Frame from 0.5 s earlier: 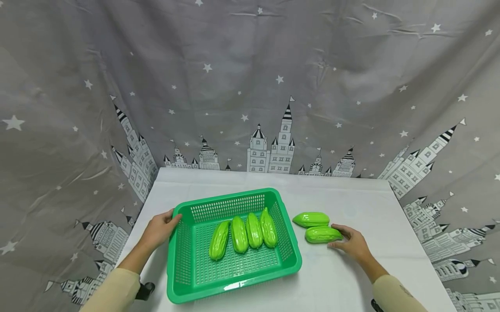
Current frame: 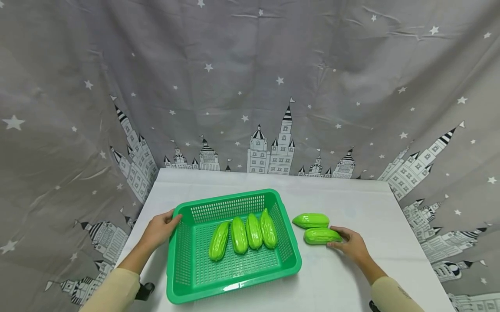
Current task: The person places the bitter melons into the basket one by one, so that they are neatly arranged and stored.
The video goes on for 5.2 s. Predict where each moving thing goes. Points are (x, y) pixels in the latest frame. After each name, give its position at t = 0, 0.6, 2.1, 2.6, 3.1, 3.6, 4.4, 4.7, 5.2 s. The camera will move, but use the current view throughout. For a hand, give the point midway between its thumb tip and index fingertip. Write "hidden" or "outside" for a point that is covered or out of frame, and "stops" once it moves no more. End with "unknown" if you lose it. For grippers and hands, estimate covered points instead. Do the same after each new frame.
green bitter melon: (323, 236) (332, 215) (269, 182) (237, 194) (219, 213) (202, 232) (206, 244) (206, 245) (202, 248)
right hand: (319, 235) (329, 215) (265, 180) (233, 191) (214, 207) (196, 224) (197, 236) (197, 236) (191, 237)

